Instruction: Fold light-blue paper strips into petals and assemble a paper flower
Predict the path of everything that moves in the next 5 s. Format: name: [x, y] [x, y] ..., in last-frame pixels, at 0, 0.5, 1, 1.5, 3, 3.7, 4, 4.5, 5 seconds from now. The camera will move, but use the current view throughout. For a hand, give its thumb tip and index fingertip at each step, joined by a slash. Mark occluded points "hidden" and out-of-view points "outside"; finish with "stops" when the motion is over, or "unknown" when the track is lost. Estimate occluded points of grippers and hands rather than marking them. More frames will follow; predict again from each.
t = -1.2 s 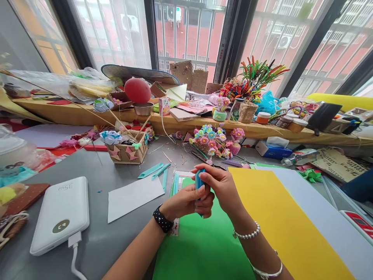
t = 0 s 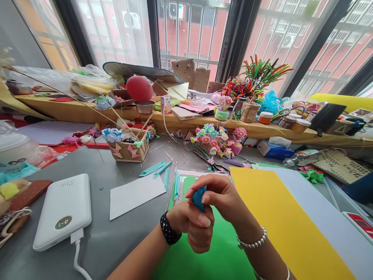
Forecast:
stack of folded light-blue paper petals: [199, 198] [207, 181] [212, 189] [213, 194] [201, 182] stops
left hand: [206, 223]/[188, 219] [218, 193]/[201, 200] [220, 196]/[208, 206] [222, 203]/[212, 214] [196, 185]/[200, 181] [194, 186]/[199, 177] [194, 186]/[199, 179] [193, 182]/[200, 178] [197, 181]/[201, 178]
right hand: [201, 199]/[194, 191] [218, 169]/[212, 171] [217, 173]/[209, 182] [218, 172]/[217, 189] [204, 186]/[202, 183] [205, 186]/[204, 186] [206, 185]/[204, 186] [206, 183]/[204, 183] [206, 184]/[204, 183]

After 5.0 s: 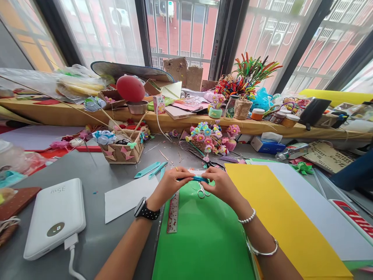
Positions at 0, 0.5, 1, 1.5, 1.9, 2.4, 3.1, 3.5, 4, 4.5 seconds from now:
stack of folded light-blue paper petals: [198, 179] [191, 179] [197, 179] [197, 180] [195, 179] [194, 169] [190, 181] [196, 179] [197, 177] [198, 174]
left hand: [192, 179]/[197, 176] [195, 182]/[197, 171] [198, 181]/[203, 176] [198, 180]/[204, 176] [198, 176]/[202, 173] [197, 176]/[193, 159] [193, 184]/[194, 178] [194, 182]/[197, 177] [193, 180]/[198, 178] [190, 177]/[197, 173]
right hand: [202, 182]/[199, 181] [197, 184]/[197, 187] [198, 180]/[196, 185] [198, 181]/[196, 187] [197, 179]/[196, 185] [203, 173]/[201, 173] [200, 178]/[198, 179] [201, 177]/[198, 177] [198, 178]/[199, 176] [205, 179]/[203, 170]

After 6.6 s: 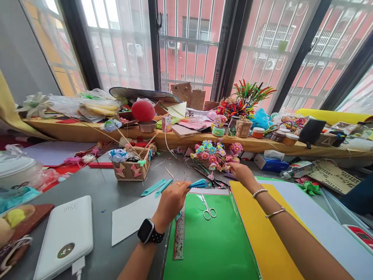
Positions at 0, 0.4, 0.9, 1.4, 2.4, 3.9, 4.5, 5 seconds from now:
stack of folded light-blue paper petals: [195, 184] [191, 180] [186, 175] [197, 195] [196, 191] [204, 191] [202, 191] [201, 182]
thin green floral wire: hidden [229, 159] [268, 149] [221, 164] [199, 171] hidden hidden [215, 174]
left hand: [188, 189]/[192, 186] [186, 186]/[191, 185] [184, 181]/[190, 181] [194, 200]/[202, 197] [189, 194]/[192, 191] [197, 196]/[204, 189] [201, 195]/[206, 188] [197, 186]/[199, 182]
right hand: [232, 168]/[227, 167] [243, 155]/[239, 155] [293, 143]/[294, 137] [237, 166]/[237, 162] [210, 182]/[204, 173] [205, 193]/[205, 190] [208, 192]/[208, 190] [225, 176]/[217, 175]

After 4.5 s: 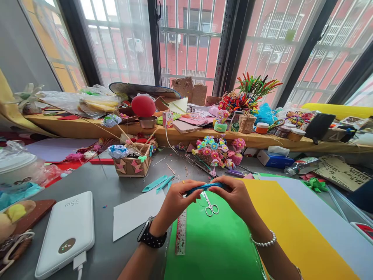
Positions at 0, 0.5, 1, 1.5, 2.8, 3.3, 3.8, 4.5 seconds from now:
stack of folded light-blue paper petals: [204, 187] [203, 177] [193, 175] [193, 176] [200, 174] [201, 174] stops
thin green floral wire: hidden [218, 170] [203, 186] stops
left hand: [203, 192]/[208, 184] [199, 182]/[201, 178] [189, 179]/[191, 178] [190, 179]/[192, 178] [196, 180]/[196, 175] [197, 181]/[197, 176] [198, 181]/[198, 176] [200, 181]/[201, 177]
right hand: [210, 188]/[210, 187] [228, 172]/[220, 170] [211, 183]/[206, 188] [208, 183]/[209, 201] [204, 184]/[205, 192] stops

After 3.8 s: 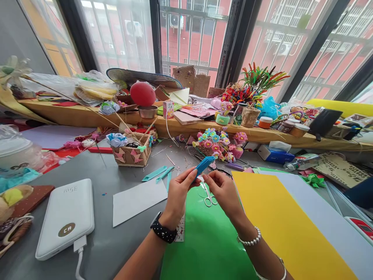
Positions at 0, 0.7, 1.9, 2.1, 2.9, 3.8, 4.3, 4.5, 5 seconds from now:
thin green floral wire: [201, 176] [202, 177] hidden hidden [201, 178] [201, 178] [221, 205] [219, 204] [219, 203]
right hand: [204, 175]/[206, 184] [204, 177]/[207, 182] [207, 180]/[208, 170] [205, 180]/[204, 175] [205, 182]/[204, 182] [205, 183]/[205, 184] [204, 183]/[201, 172] [200, 181]/[194, 169] [202, 182]/[193, 170]

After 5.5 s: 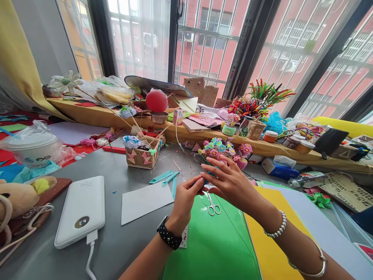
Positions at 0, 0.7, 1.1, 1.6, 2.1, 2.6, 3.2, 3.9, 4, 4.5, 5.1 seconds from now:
stack of folded light-blue paper petals: [209, 176] [207, 181] [205, 183] [205, 185] [207, 185] [211, 190] [232, 197] [236, 198] [237, 199] [238, 195] [237, 194]
thin green floral wire: [223, 210] hidden hidden hidden hidden hidden hidden [225, 192] stops
left hand: [205, 180]/[206, 176] [207, 177]/[200, 167] [208, 179]/[198, 167] [213, 185]/[207, 176] [214, 187]/[211, 177] [219, 191]/[205, 180] [224, 206]/[222, 199] [223, 212]/[232, 217] [223, 214]/[233, 219] [227, 213]/[236, 217] [227, 211]/[232, 215]
right hand: [208, 188]/[201, 177] [208, 182]/[203, 176] [210, 178]/[208, 177] [219, 182]/[213, 177] [220, 184]/[214, 179] [224, 192]/[218, 186] [253, 196]/[246, 180] [237, 203]/[231, 221] [236, 201]/[233, 221] [235, 197]/[234, 216] [234, 192]/[238, 215]

